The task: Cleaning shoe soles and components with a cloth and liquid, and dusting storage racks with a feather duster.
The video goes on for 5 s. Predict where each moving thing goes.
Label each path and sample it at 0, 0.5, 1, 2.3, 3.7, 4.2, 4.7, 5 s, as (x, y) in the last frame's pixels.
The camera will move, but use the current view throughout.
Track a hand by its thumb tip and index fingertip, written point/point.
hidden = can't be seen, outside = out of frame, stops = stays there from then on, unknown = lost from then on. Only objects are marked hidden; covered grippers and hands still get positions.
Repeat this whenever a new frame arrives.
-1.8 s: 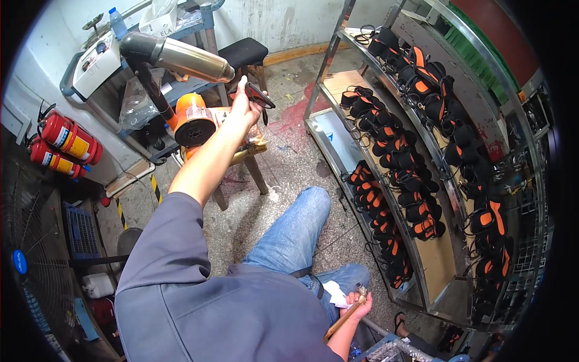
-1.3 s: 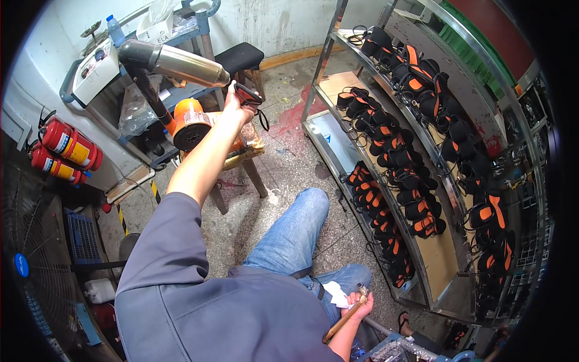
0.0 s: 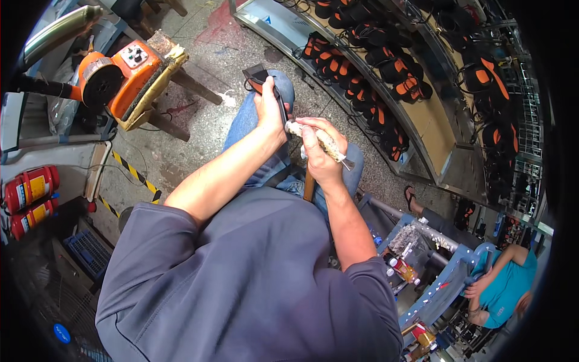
black and orange heeled sandal: (270, 91) (265, 88) (262, 87) (296, 114) (348, 163) (345, 168) (344, 166) (341, 164)
wooden-handled hammer: (314, 158) (310, 157) (310, 147) (421, 314) (425, 309) stops
white cloth: (303, 152) (296, 150) (296, 147) (402, 311) (355, 203) (351, 200) (351, 207) (346, 213)
left hand: (267, 80)/(274, 92) (268, 86)/(268, 87) (267, 93)/(264, 84) (291, 95)/(297, 111) (322, 129)/(331, 137) (321, 144)/(326, 137) (330, 146)/(331, 130) (327, 154)/(332, 137)
right hand: (305, 131)/(303, 124) (298, 127)/(295, 122) (295, 119)/(293, 116) (424, 314)/(422, 316) (381, 183)/(373, 179) (376, 190)/(372, 179) (372, 195)/(372, 177) (354, 201)/(363, 181)

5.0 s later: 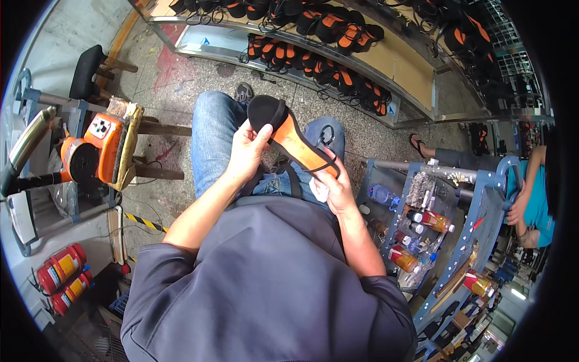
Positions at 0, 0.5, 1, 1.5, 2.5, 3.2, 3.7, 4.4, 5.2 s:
black and orange heeled sandal: (291, 139) (294, 138) (294, 138) (330, 124) (370, 92) (303, 64) hidden hidden hidden
white cloth: (319, 187) (330, 180) (333, 175) (327, 178) (321, 160) (300, 123) (288, 55) (326, 146) (416, 330)
left hand: (270, 136)/(271, 117) (276, 135)/(278, 111) (267, 120)/(274, 103) (251, 114)/(244, 95) (224, 108)/(220, 99) (224, 93)/(220, 85) (229, 62)/(225, 55) (245, 121)/(240, 112) (242, 147)/(236, 136)
right hand: (322, 172)/(328, 147) (317, 177)/(332, 154) (319, 171)/(333, 150) (343, 167)/(331, 161) (356, 134)/(343, 115) (309, 75)/(299, 85) (292, 38)/(292, 37) (339, 139)/(336, 150) (438, 332)/(432, 336)

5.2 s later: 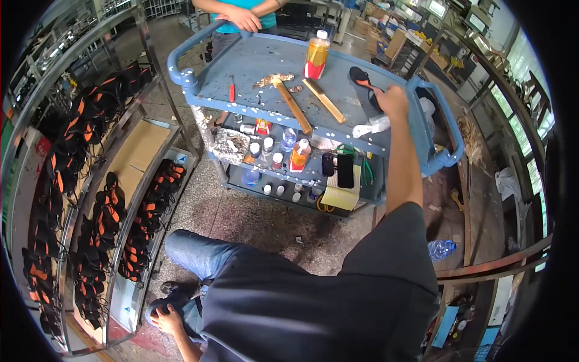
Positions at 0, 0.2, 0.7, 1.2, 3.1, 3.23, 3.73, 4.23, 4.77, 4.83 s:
black and orange heeled sandal: (367, 88) (369, 89) (311, 41) (135, 244) outside outside outside outside outside outside
wooden-handled hammer: (288, 98) (288, 98) (288, 98) (288, 98) (288, 98) (288, 98) (288, 98) (257, 65) hidden hidden
white cloth: (371, 127) (373, 127) (330, 147) (182, 289) hidden hidden (240, 195) (288, 119) hidden hidden
left hand: (168, 309)/(162, 311) (168, 310)/(162, 311) (163, 312)/(158, 312) (147, 286)/(141, 276) outside outside outside outside/(117, 359) outside outside
right hand: (376, 90)/(384, 96) (380, 97)/(390, 104) (354, 91)/(330, 84) (156, 241)/(150, 253) (188, 247)/(172, 226) (188, 218)/(180, 199) (225, 158)/(225, 150) (202, 95)/(207, 85) (127, 125)/(123, 122) (199, 71)/(187, 73)

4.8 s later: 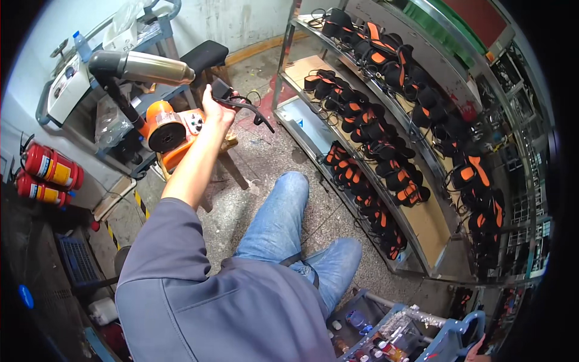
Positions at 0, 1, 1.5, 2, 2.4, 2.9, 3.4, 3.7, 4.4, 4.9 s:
black and orange heeled sandal: (242, 103) (308, 201) (334, 242) (334, 246) (334, 251) (334, 250) (329, 246) (323, 249) (322, 246) (327, 242)
wooden-handled hammer: hidden (372, 275) (363, 258) (364, 267) (367, 271) (365, 269) (359, 263) (353, 263) (353, 263) (356, 258)
white cloth: hidden (357, 268) (346, 258) (342, 265) (346, 267) (346, 263) (342, 259) (339, 260) stops
left hand: (195, 86)/(212, 84) (294, 155)/(309, 161) (340, 201)/(347, 211) (347, 216)/(345, 220) (346, 225)/(345, 226) (345, 221)/(343, 223) (337, 215)/(337, 220) (333, 216)/(333, 222) (331, 216)/(331, 227) (342, 235)/(332, 217)
right hand: (455, 359)/(458, 350) (387, 254)/(381, 240) (369, 240)/(367, 230) (366, 248)/(363, 239) (369, 252)/(365, 243) (363, 252)/(361, 243) (350, 252)/(353, 242) (347, 252)/(349, 242) (349, 247)/(347, 237) (360, 242)/(353, 233)

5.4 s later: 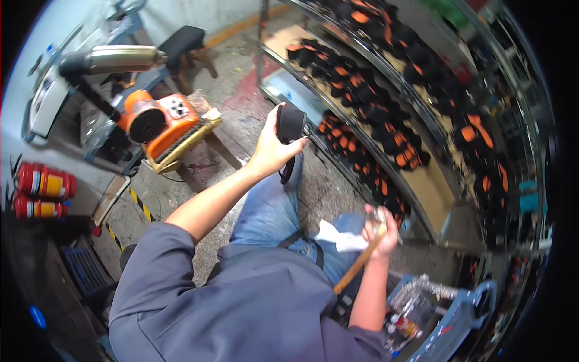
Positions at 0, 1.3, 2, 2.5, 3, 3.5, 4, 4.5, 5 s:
black and orange heeled sandal: (290, 140) (194, 71) (199, 77) (292, 169) (299, 188) (301, 195) (307, 204) (314, 205) (316, 206)
wooden-handled hammer: (369, 246) (371, 260) (368, 249) (325, 198) (330, 216) (337, 218) (344, 231) (345, 236) (345, 238)
white cloth: (340, 238) (343, 253) (341, 246) (309, 189) (313, 217) (318, 219) (328, 231) (331, 237) (327, 235)
left hand: (304, 140)/(285, 109) (197, 58)/(178, 63) (202, 66)/(184, 71) (284, 147)/(287, 147) (297, 174)/(298, 174) (302, 184)/(300, 180) (308, 194)/(305, 191) (316, 194)/(313, 191) (318, 194)/(314, 193)
right hand: (389, 217)/(380, 208) (389, 240)/(375, 231) (388, 221)/(378, 215) (330, 176)/(322, 165) (328, 191)/(322, 185) (330, 195)/(322, 191) (335, 207)/(328, 203) (341, 213)/(334, 207) (343, 216)/(339, 208)

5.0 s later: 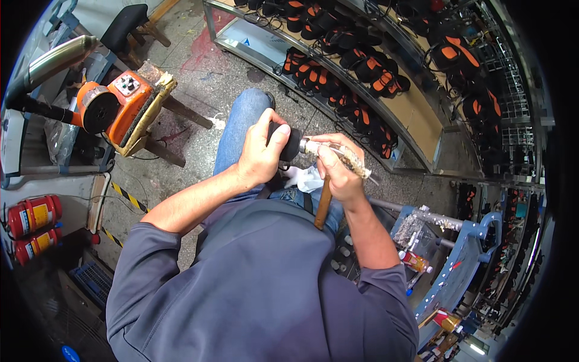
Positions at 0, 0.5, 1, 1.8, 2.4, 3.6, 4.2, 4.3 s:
black and orange heeled sandal: (287, 145) (276, 162) (241, 136) (172, 43) (252, 71) (356, 125) (371, 146) (368, 142)
wooden-handled hammer: (329, 178) (333, 181) (340, 173) (365, 196) (293, 154) (405, 287) hidden hidden
white cloth: (307, 178) (318, 178) (314, 176) (341, 187) hidden (391, 268) (399, 350) (402, 342)
left hand: (286, 130)/(283, 130) (256, 134)/(273, 135) (219, 127)/(243, 128) (177, 59)/(175, 43) (261, 82)/(255, 71) (334, 127)/(350, 134) (348, 142)/(364, 155) (345, 143)/(361, 154)
right hand: (322, 151)/(315, 142) (322, 158)/(310, 152) (335, 151)/(319, 140) (387, 157)/(375, 145) (285, 143)/(279, 129) (435, 274)/(425, 259) (430, 331)/(432, 333) (435, 335)/(434, 339)

